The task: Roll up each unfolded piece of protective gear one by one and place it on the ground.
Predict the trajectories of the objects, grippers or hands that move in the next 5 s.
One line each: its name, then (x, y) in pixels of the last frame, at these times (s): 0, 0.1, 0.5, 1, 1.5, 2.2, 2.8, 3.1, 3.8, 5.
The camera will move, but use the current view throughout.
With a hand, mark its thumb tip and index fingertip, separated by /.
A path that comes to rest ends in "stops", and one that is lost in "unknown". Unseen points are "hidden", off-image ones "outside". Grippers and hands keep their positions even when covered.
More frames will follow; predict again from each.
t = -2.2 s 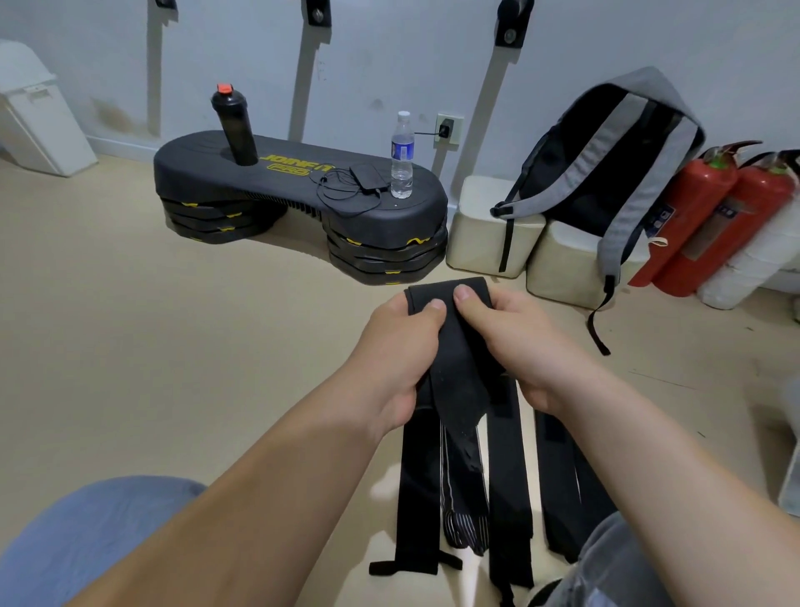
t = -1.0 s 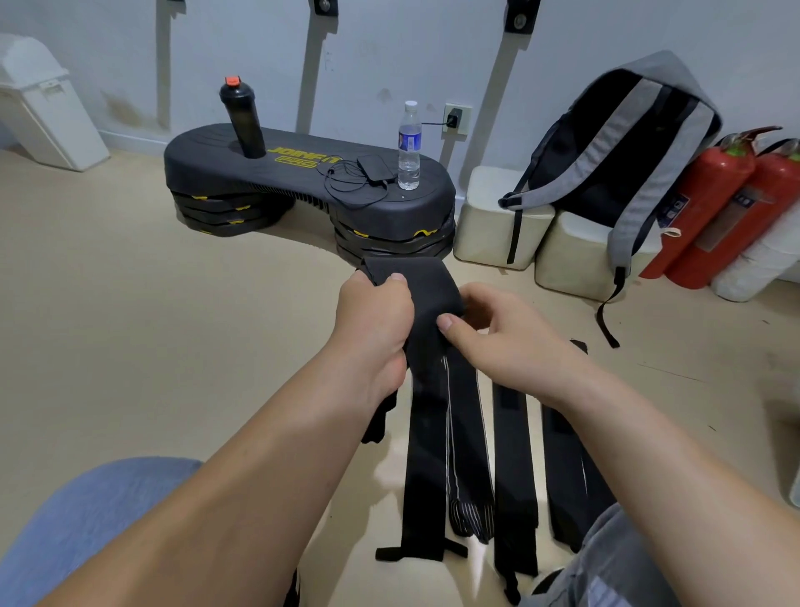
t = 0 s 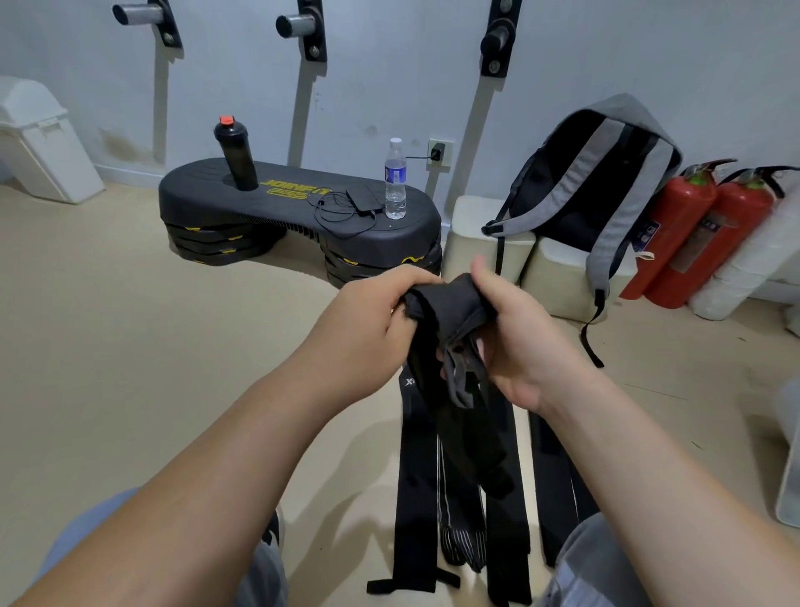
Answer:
black wrist wrap with yellow lettering: (452, 363) (443, 344) (408, 368) (426, 386) (432, 381) (428, 389) (428, 396) (419, 398) (431, 390) (430, 397)
left hand: (401, 305)/(438, 286) (401, 301)/(428, 296) (404, 291)/(410, 296) (408, 291)/(411, 299) (418, 306)/(422, 301) (409, 311)/(441, 293) (433, 302)/(431, 292) (420, 301)/(426, 297) (436, 309)/(443, 303) (411, 294)/(424, 294)
right hand: (467, 263)/(431, 300) (490, 258)/(454, 289) (435, 299)/(426, 285) (432, 307)/(420, 293) (446, 290)/(437, 289) (450, 290)/(441, 280) (459, 291)/(431, 283) (471, 271)/(422, 269) (445, 306)/(445, 295) (435, 321)/(429, 300)

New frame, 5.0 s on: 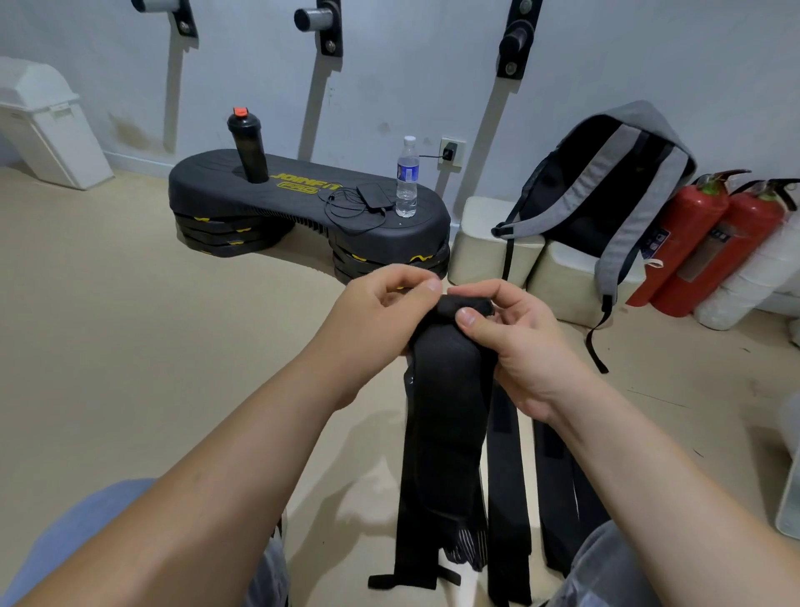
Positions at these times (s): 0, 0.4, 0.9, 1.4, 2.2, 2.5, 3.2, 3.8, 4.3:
black wrist wrap with yellow lettering: (450, 394) (439, 384) (449, 389) (439, 379) (437, 397) (448, 389) (433, 374) (439, 388) (443, 366)
left hand: (435, 291)/(448, 291) (441, 314)/(449, 301) (443, 313)/(448, 297) (425, 282)/(421, 322) (432, 316)/(448, 296) (433, 331)/(453, 302) (425, 293)/(428, 298) (445, 318)/(453, 305) (440, 303)/(443, 316)
right hand: (456, 319)/(451, 298) (455, 329)/(453, 288) (457, 314)/(447, 300) (447, 318)/(432, 307) (447, 303)/(429, 308) (452, 310)/(425, 322) (448, 307)/(432, 304) (461, 294)/(436, 300) (443, 331)/(446, 305)

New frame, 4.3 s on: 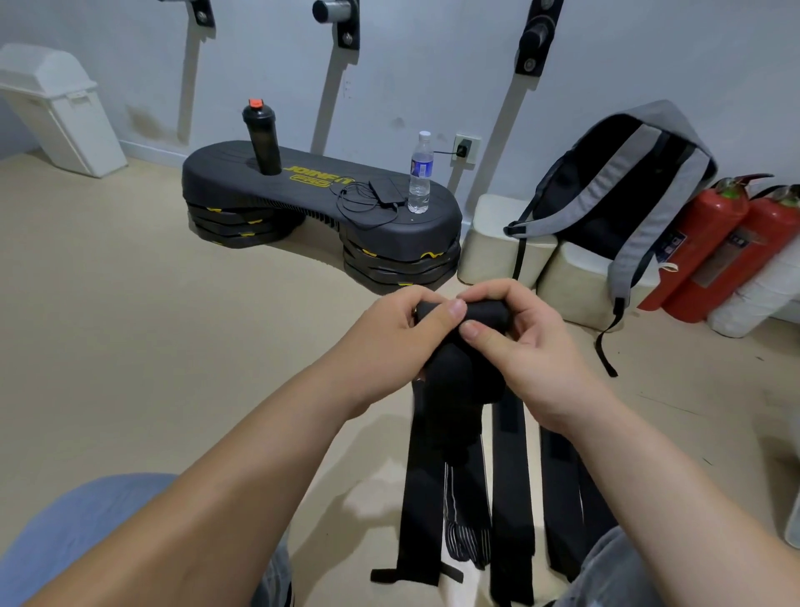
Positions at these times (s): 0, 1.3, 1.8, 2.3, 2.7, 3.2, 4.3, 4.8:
black wrist wrap with yellow lettering: (459, 363) (456, 367) (476, 350) (493, 373) (502, 355) (478, 336) (466, 333) (465, 343)
left hand: (458, 298)/(461, 312) (461, 307)/(455, 305) (471, 251)/(472, 292) (502, 312)/(500, 315) (500, 316)/(510, 295) (468, 291)/(477, 293) (456, 267)/(456, 287) (441, 272)/(472, 300)
right hand: (460, 328)/(464, 302) (479, 284)/(447, 301) (480, 300)/(479, 278) (512, 286)/(470, 317) (508, 273)/(472, 303) (496, 284)/(471, 296) (473, 284)/(459, 288) (481, 288)/(469, 303)

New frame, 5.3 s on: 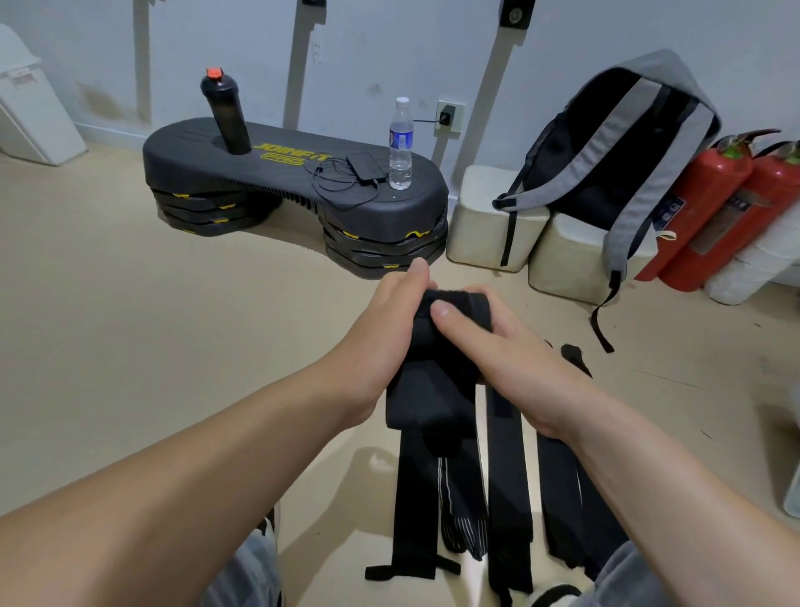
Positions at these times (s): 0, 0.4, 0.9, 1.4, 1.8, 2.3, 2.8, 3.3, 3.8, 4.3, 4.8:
black wrist wrap with yellow lettering: (438, 348) (444, 348) (440, 330) (436, 318) (437, 336) (466, 309) (458, 303) (431, 339) (439, 338) (451, 324) (442, 334)
left hand: (423, 260)/(440, 295) (435, 265)/(460, 299) (443, 292)/(438, 285) (431, 268)/(468, 308) (437, 276)/(450, 307) (419, 325)/(408, 340) (414, 313)/(425, 320) (444, 289)/(436, 339) (450, 316)/(437, 324) (448, 305)/(451, 334) (445, 293)/(441, 350)
right hand: (434, 305)/(435, 303) (431, 329)/(439, 288) (452, 271)/(413, 308) (440, 314)/(438, 292) (442, 315)/(428, 332) (473, 290)/(460, 300) (448, 309)/(463, 290) (401, 366)/(414, 308) (440, 333)/(436, 343) (440, 350)/(459, 304) (426, 369)/(436, 306)

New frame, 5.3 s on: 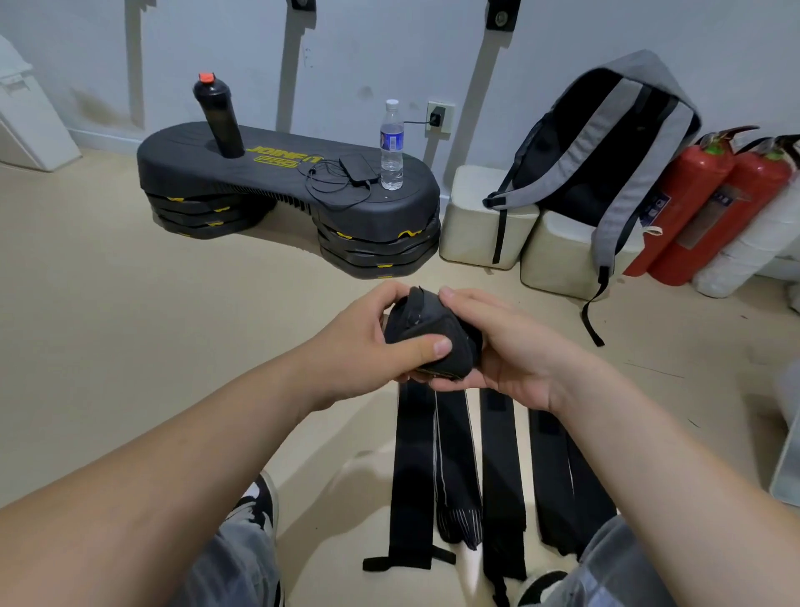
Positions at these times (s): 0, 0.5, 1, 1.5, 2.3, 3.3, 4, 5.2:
black wrist wrap with yellow lettering: (434, 333) (434, 343) (448, 408) (369, 425) (321, 438) (318, 450) stops
black wrist wrap with white XTEP logo: (414, 442) (414, 442) (414, 442) (414, 442) (414, 442) (412, 430) (427, 412) (435, 350)
left hand: (442, 344)/(430, 311) (436, 329)/(420, 319) (450, 442)/(441, 356) (378, 428)/(367, 398) (329, 447)/(319, 424) (424, 473)/(425, 473) (430, 401)/(434, 381) (400, 324)/(433, 310)
right hand: (436, 293)/(422, 312) (425, 312)/(423, 305) (465, 366)/(448, 390) (400, 411)/(396, 413) (403, 438)/(395, 437) (435, 469)/(442, 472) (432, 349)/(414, 368) (426, 287)/(424, 316)

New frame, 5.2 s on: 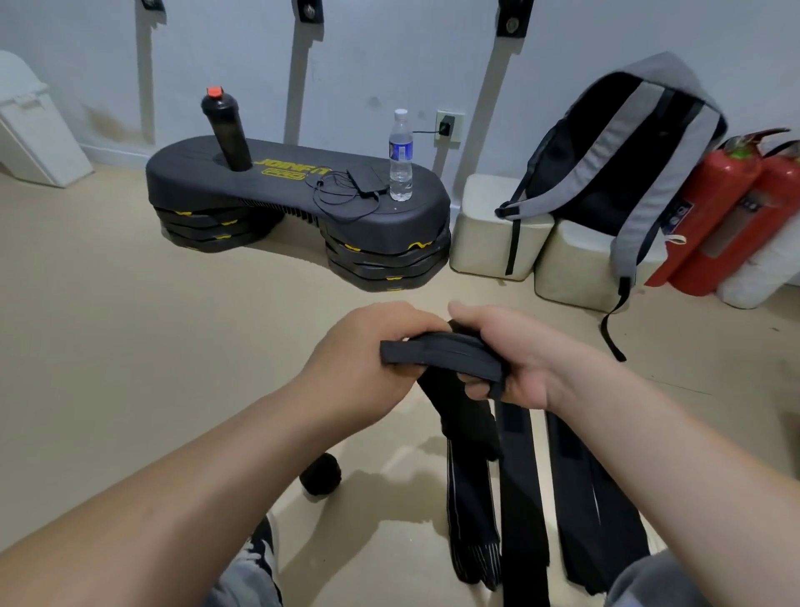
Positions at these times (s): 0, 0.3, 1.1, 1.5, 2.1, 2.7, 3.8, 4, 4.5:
black wrist wrap with white XTEP logo: (452, 375) (437, 357) (454, 389) (446, 403) (457, 391) (452, 397) (459, 430) (473, 394) (468, 380)
left hand: (415, 351)/(451, 335) (422, 306)/(428, 311) (418, 309)/(415, 320) (428, 301)/(429, 253) (404, 321)/(437, 266) (456, 324)/(450, 318) (476, 373)/(450, 382) (464, 397)/(439, 395) (472, 389)/(471, 368)
right hand: (442, 308)/(440, 340) (488, 297)/(457, 299) (466, 302)/(454, 304) (464, 311)/(449, 307) (475, 312)/(465, 312) (474, 303)/(457, 301) (466, 360)/(448, 353) (480, 335)/(468, 330) (476, 339)/(466, 329)

